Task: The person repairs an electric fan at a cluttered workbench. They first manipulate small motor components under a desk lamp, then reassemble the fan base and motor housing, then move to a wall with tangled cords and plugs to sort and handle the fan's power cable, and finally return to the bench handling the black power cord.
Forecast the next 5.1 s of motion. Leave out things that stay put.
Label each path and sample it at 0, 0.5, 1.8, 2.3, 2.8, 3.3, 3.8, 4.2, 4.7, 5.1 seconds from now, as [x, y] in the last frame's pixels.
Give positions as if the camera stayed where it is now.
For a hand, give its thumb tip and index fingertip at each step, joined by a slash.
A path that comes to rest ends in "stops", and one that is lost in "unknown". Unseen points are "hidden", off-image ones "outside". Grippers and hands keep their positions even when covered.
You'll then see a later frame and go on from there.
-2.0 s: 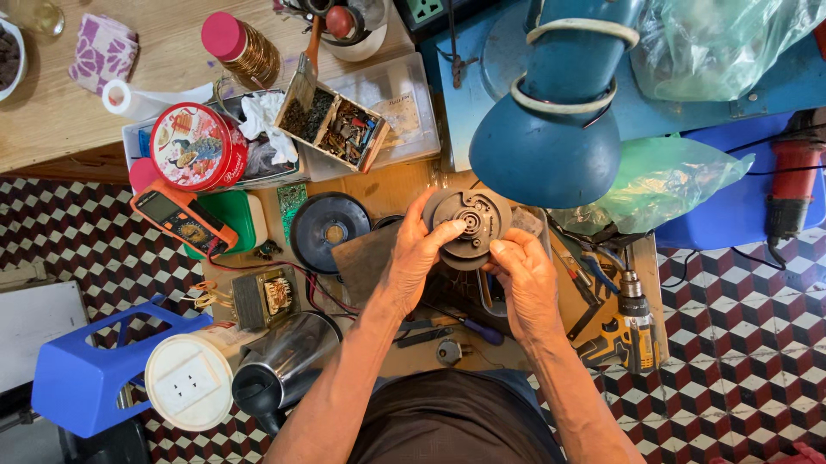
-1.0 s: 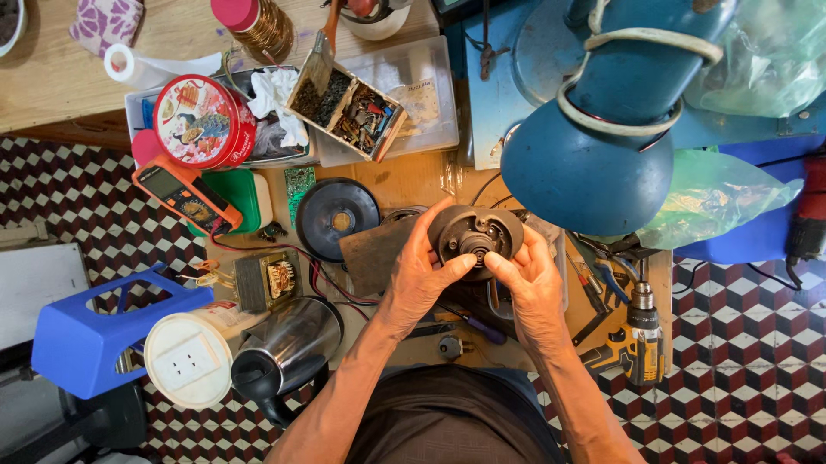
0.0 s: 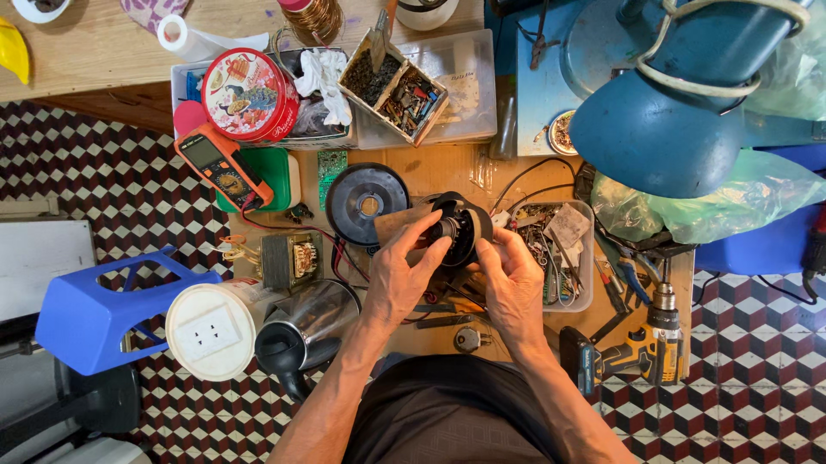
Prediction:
round dark plastic housing with connector: [457, 232] [457, 233] [467, 257] [467, 255] [456, 240] [448, 238] [443, 243] [434, 251] [396, 285] [396, 285]
left hand: [442, 244]/[439, 217] [443, 253]/[441, 220] [465, 269]/[462, 241] [466, 271]/[463, 240] [449, 254]/[444, 228] [438, 255]/[431, 231] [441, 261]/[432, 237] [431, 269]/[422, 246] [354, 297]/[359, 281] [323, 326]/[364, 321]
right hand: [480, 243]/[476, 230] [475, 256]/[472, 240] [509, 254]/[493, 249] [510, 252]/[492, 244] [489, 235]/[475, 232] [479, 236]/[477, 228] [534, 283]/[542, 267] [515, 367]/[515, 355] [487, 459]/[522, 438] outside/[485, 463]

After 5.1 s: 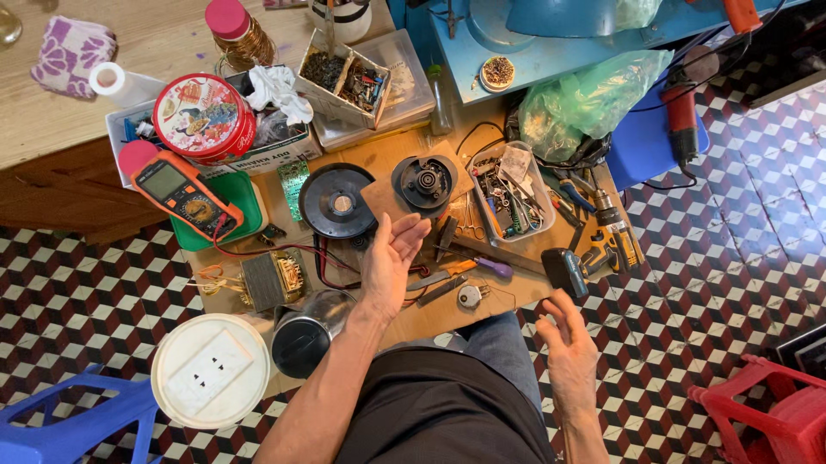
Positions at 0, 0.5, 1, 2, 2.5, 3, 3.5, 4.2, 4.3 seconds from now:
left hand: [385, 217]/[414, 215] [431, 227]/[476, 232] [697, 353]/[703, 320] outside outside outside outside outside outside
right hand: [544, 326]/[557, 299] [490, 313]/[516, 257] [738, 356]/[680, 310] outside outside outside outside outside outside

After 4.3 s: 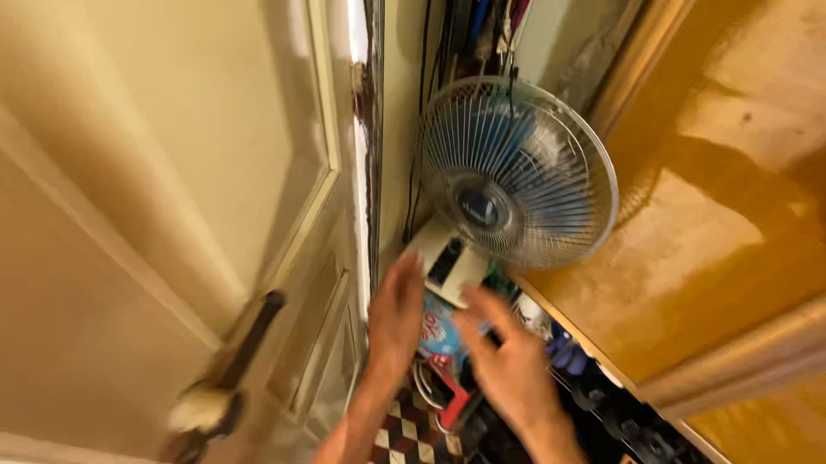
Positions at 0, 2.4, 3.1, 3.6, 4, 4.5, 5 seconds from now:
bunch of long black cords: [449, 45] outside outside outside outside outside outside
white cord with two-pin plug: hidden hidden hidden hidden hidden outside [618, 23]
grey-brown cord with plug: hidden hidden hidden hidden hidden outside [562, 17]
left hand: [417, 274]/[410, 256] outside outside outside outside outside outside
right hand: [459, 322]/[465, 287] outside outside outside outside outside outside

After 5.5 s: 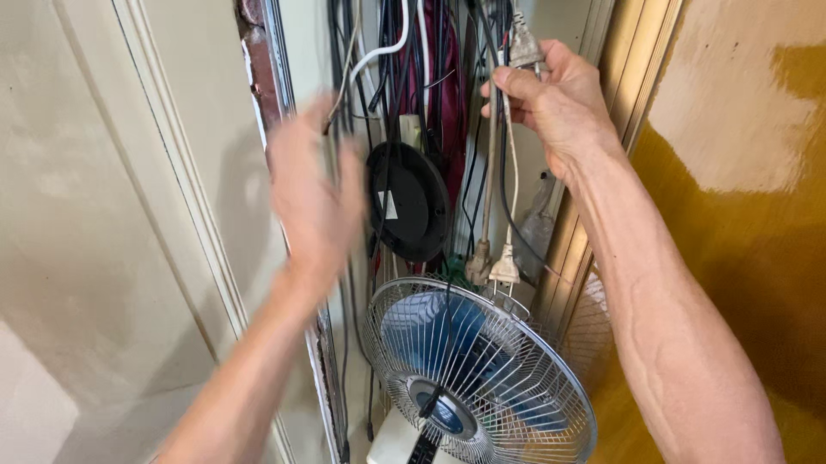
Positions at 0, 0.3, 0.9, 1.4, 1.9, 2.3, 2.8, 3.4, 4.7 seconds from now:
bunch of long black cords: [346, 129] [343, 159] [343, 159] [343, 159] [343, 159] [343, 159] [344, 172] [353, 173] [333, 279]
white cord with two-pin plug: [507, 247] [495, 255] [511, 256] [521, 272] [552, 273] [551, 267] [495, 253] [521, 242] [516, 247]
grey-brown cord with plug: [480, 255] [475, 260] [455, 247] [461, 262] [436, 258] [436, 258] [436, 258] hidden [485, 240]
left hand: [357, 150]/[341, 115] [480, 235]/[476, 222] [438, 218]/[453, 226] [458, 238]/[458, 224] [519, 292]/[507, 264] [550, 296]/[539, 280] [364, 254]/[344, 235] [366, 254]/[357, 255] [354, 282]/[353, 279]
right hand: [470, 40]/[476, 15] [443, 28]/outside [480, 111]/[485, 93] [493, 116]/[486, 114] [529, 111]/[517, 120] [531, 110]/[533, 120] [434, 163]/[463, 167] [499, 163]/[502, 163] [488, 202]/[487, 198]

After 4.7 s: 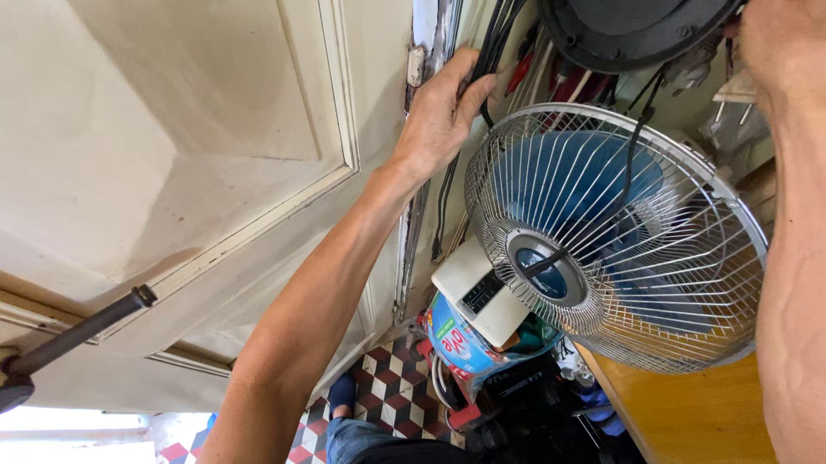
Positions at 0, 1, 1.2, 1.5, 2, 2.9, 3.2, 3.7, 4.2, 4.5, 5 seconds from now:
bunch of long black cords: [488, 58] outside outside outside outside hidden outside outside outside outside outside
black round kettle base: [639, 19] [639, 19] [639, 19] [639, 19] outside outside outside outside outside outside outside
white cord with two-pin plug: [738, 88] [805, 66] [817, 52] outside outside outside [773, 25] [738, 16] outside outside outside
grey-brown cord with plug: [690, 67] [778, 49] [792, 36] outside outside [797, 19] [780, 11] [738, 13] hidden hidden hidden
left hand: [491, 81]/[489, 78] outside unknown

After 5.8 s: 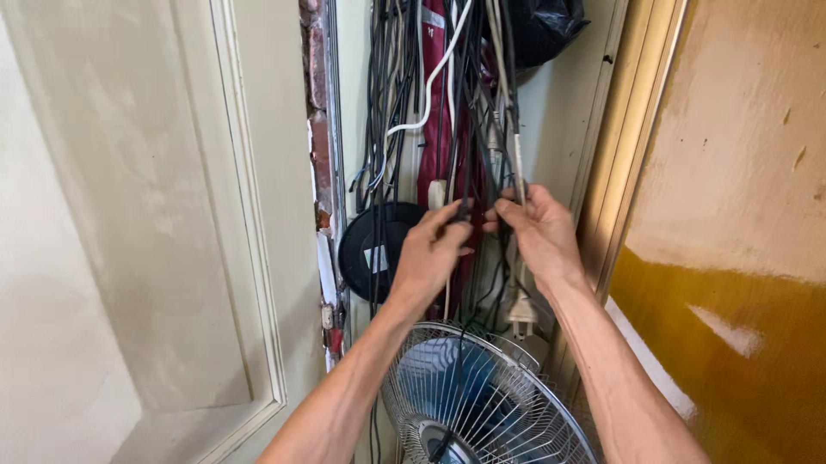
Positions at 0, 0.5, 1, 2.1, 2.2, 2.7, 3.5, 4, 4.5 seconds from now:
bunch of long black cords: [385, 155] [385, 155] [385, 155] [385, 155] [385, 155] [386, 117] [365, 140] [342, 130] [376, 121]
white cord with two-pin plug: [521, 303] hidden hidden [478, 274] stops
black power cord with plug: [462, 213] [443, 234] [480, 240] [491, 246] [484, 247] [524, 231] [540, 234] [528, 228] [505, 225]
left hand: [469, 220]/[471, 198] [432, 224]/[442, 200] [476, 240]/[485, 210] [348, 246]/[332, 224] [346, 249]/[333, 223] [412, 138]/[366, 100] [380, 125]/[386, 128] [375, 124]/[372, 137] [414, 124]/[397, 134]
right hand: [488, 180]/[486, 168] [449, 137]/[456, 142] [441, 59]/[433, 77] [484, 201]/[476, 203] [481, 207]/[473, 203] [524, 199]/[505, 200] [535, 203]/[518, 205] [523, 204]/[507, 207] [505, 206]/[487, 210]

